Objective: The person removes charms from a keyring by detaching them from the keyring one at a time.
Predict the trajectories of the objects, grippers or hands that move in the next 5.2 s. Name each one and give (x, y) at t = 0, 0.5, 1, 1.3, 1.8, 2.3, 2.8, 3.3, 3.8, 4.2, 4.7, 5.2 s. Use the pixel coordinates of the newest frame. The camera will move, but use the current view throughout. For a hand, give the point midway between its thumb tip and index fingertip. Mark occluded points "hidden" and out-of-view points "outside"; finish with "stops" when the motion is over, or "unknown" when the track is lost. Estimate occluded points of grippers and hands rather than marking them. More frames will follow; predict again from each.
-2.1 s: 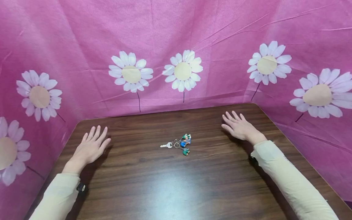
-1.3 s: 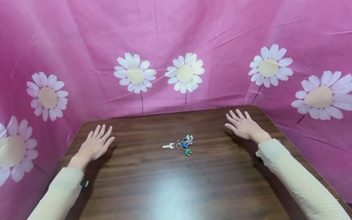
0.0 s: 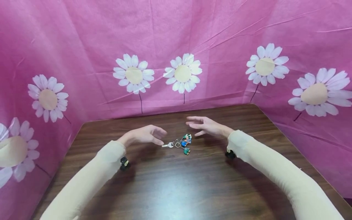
keyring with silver key and colorful charms: (181, 144) (181, 144) (181, 144) (182, 144) (182, 144) (182, 145) (182, 145) (183, 145) (177, 146) (184, 146) (184, 151) (170, 152)
left hand: (168, 140) (177, 144) (177, 145) (177, 145) (178, 146) (177, 146) (178, 145) (179, 143) (182, 139) (178, 139) (176, 145) (176, 143)
right hand: (192, 122) (184, 134) (181, 143) (181, 144) (180, 144) (181, 146) (182, 145) (182, 146) (180, 146) (182, 151) (186, 156) (180, 153)

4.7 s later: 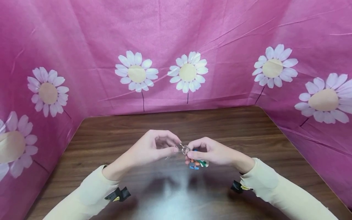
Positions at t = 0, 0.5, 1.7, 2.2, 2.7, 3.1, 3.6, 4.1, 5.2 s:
keyring with silver key and colorful charms: (190, 155) (175, 156) (179, 153) (182, 156) stops
right hand: (192, 161) (186, 158) (190, 150) (191, 149) (190, 150) (187, 154) stops

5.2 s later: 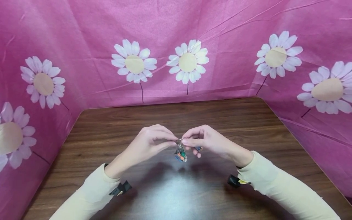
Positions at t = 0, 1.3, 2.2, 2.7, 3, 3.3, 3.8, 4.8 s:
right hand: (185, 145) (186, 142) (186, 143) (187, 139) (187, 137) (187, 138) (187, 138) (185, 142)

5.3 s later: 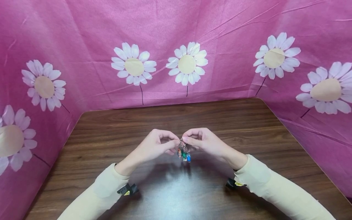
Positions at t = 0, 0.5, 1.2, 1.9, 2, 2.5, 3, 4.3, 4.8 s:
keyring with silver key and colorful charms: (184, 151) (182, 150) (181, 146) (181, 144) stops
left hand: (183, 145) (183, 144) (182, 143) (181, 139) (181, 139) (182, 141) (182, 140) (181, 136) (183, 138)
right hand: (185, 141) (184, 142) (187, 139) (187, 138) (187, 137) (187, 136) stops

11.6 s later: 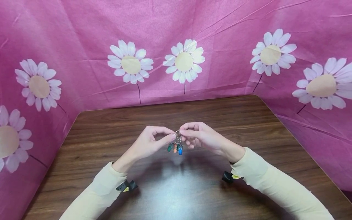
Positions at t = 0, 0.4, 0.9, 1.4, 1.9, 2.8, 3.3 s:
keyring with silver key and colorful charms: (177, 144) (176, 150) (178, 148) (177, 152) (178, 153) (178, 147) (179, 147)
left hand: (180, 139) (180, 145) (180, 142) (180, 146) (182, 146) (180, 140) (180, 141)
right hand: (183, 135) (182, 142) (184, 139) (184, 144) (184, 145) (183, 138) (183, 137)

